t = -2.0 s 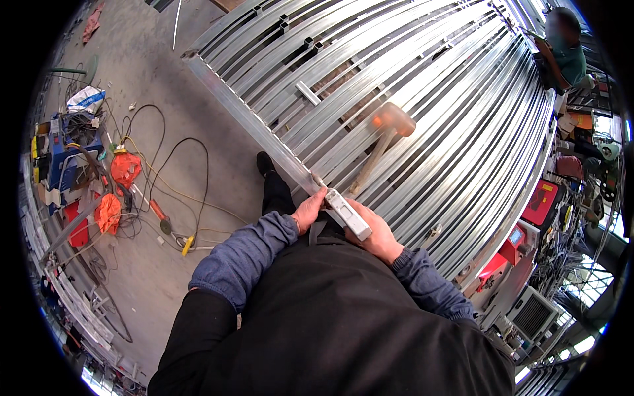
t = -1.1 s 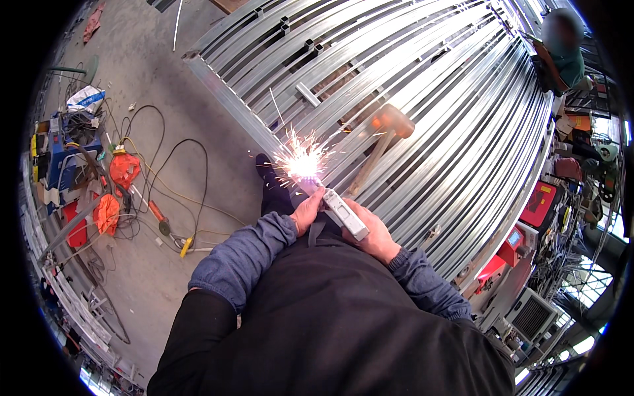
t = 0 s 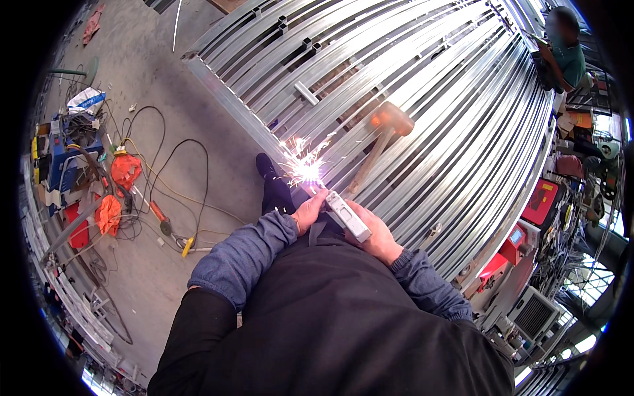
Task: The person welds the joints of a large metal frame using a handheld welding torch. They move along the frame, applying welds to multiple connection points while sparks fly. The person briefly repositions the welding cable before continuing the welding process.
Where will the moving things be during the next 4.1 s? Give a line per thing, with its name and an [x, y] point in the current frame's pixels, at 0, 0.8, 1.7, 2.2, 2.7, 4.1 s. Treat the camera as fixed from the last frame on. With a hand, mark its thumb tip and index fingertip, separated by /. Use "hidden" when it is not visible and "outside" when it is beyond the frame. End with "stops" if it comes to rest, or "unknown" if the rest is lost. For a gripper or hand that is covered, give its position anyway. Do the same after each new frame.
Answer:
silver handheld welding torch with cable: [347, 215] [357, 226] stops
left hand: [323, 191]/[335, 198] [337, 202]/[349, 210] [333, 199]/[344, 208] [334, 200]/[345, 209] stops
right hand: [347, 236]/[346, 202] [359, 243]/[359, 213] [358, 241]/[356, 213] [359, 241]/[357, 213] stops

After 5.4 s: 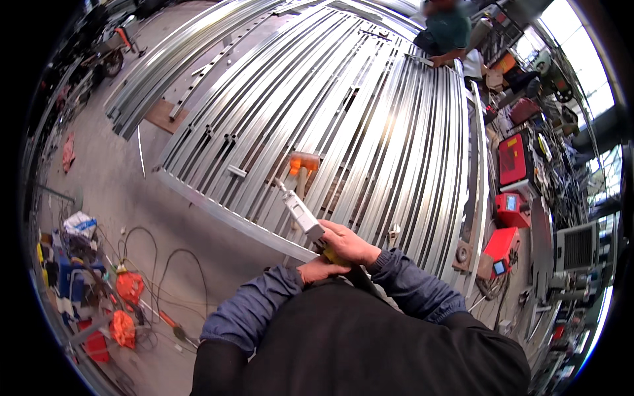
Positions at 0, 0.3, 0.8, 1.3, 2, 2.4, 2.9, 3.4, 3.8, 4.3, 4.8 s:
silver handheld welding torch with cable: [303, 215] [336, 212] [322, 250] [318, 249] [317, 249] [317, 249] [316, 249] [317, 250] [316, 250] [323, 251] [325, 255]
left hand: [347, 269]/[354, 258] [356, 272]/[356, 263] [298, 249]/[312, 246] [295, 248]/[308, 246] [295, 249]/[307, 243] [294, 249]/[307, 243] [294, 250]/[307, 244] [295, 250]/[307, 245] [295, 249]/[308, 246] [299, 250]/[313, 247] [302, 253]/[315, 250]
right hand: [321, 232]/[310, 224] [350, 224]/[341, 232] [337, 257]/[329, 257] [332, 256]/[326, 259] [330, 256]/[324, 259] [329, 256]/[325, 260] [328, 255]/[323, 259] [329, 256]/[323, 259] [329, 256]/[324, 260] [335, 258]/[328, 260] [339, 262]/[331, 262]

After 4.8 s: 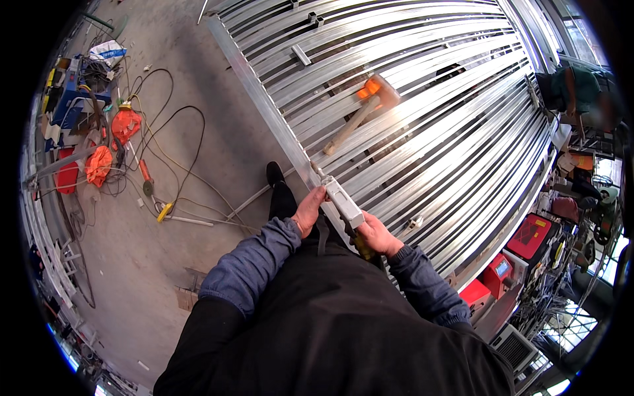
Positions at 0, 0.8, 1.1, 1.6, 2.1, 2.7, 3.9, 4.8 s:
silver handheld welding torch with cable: [343, 202] [341, 201] [341, 201] [341, 201] [341, 202] [343, 204] [349, 214] [348, 213]
left hand: [321, 186]/[335, 190] [320, 184]/[334, 185] [320, 184]/[334, 185] [319, 185]/[332, 186] [321, 186]/[333, 187] [322, 189]/[335, 189] [328, 195]/[342, 201] [327, 196]/[341, 200]
right hand: [353, 221]/[344, 214] [351, 219]/[342, 214] [351, 220]/[341, 215] [351, 219]/[341, 214] [352, 221]/[342, 215] [353, 223]/[343, 216] [359, 233]/[349, 223] [359, 233]/[349, 224]

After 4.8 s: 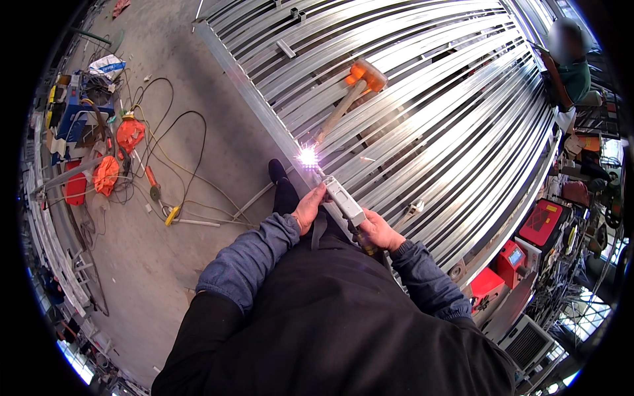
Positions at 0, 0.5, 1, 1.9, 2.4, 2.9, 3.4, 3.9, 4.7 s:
silver handheld welding torch with cable: [344, 200] [344, 201] [345, 203] [354, 214] [345, 205] [346, 206] [346, 207] [344, 205] [342, 202]
left hand: [321, 183]/[337, 188] [323, 184]/[338, 190] [324, 186]/[338, 194] [331, 195]/[343, 203] [324, 187]/[338, 193] [323, 188]/[337, 193] [324, 188]/[338, 194] [322, 187]/[336, 191] [320, 185]/[334, 189]
right hand: [355, 219]/[346, 211] [356, 221]/[346, 211] [356, 222]/[347, 214] [364, 232]/[354, 222] [356, 224]/[347, 216] [357, 224]/[347, 217] [357, 226]/[347, 216] [355, 224]/[346, 214] [354, 221]/[345, 212]

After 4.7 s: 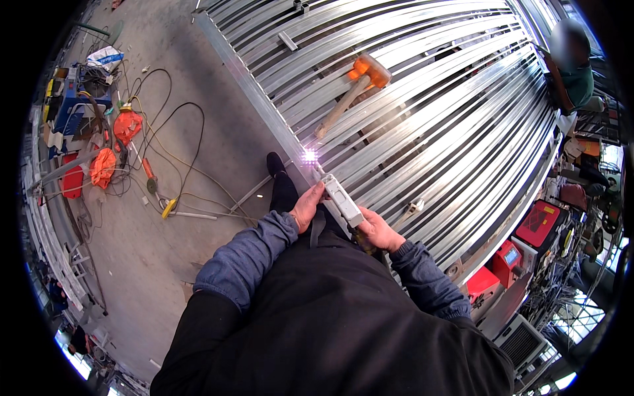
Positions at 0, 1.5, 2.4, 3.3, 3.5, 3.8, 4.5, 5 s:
silver handheld welding torch with cable: [342, 200] [351, 211] [351, 211] [351, 213] [351, 213] [351, 212] [358, 221] [356, 219]
left hand: [319, 182]/[333, 186] [328, 192]/[341, 200] [328, 192]/[341, 200] [329, 194]/[342, 201] [329, 194]/[342, 201] [328, 193]/[342, 201] [337, 203]/[349, 208] [334, 200]/[347, 207]
right hand: [354, 220]/[344, 210] [362, 231]/[353, 221] [362, 230]/[352, 221] [363, 232]/[353, 223] [363, 231]/[354, 222] [363, 231]/[353, 221] [370, 240]/[360, 229] [368, 239]/[358, 228]

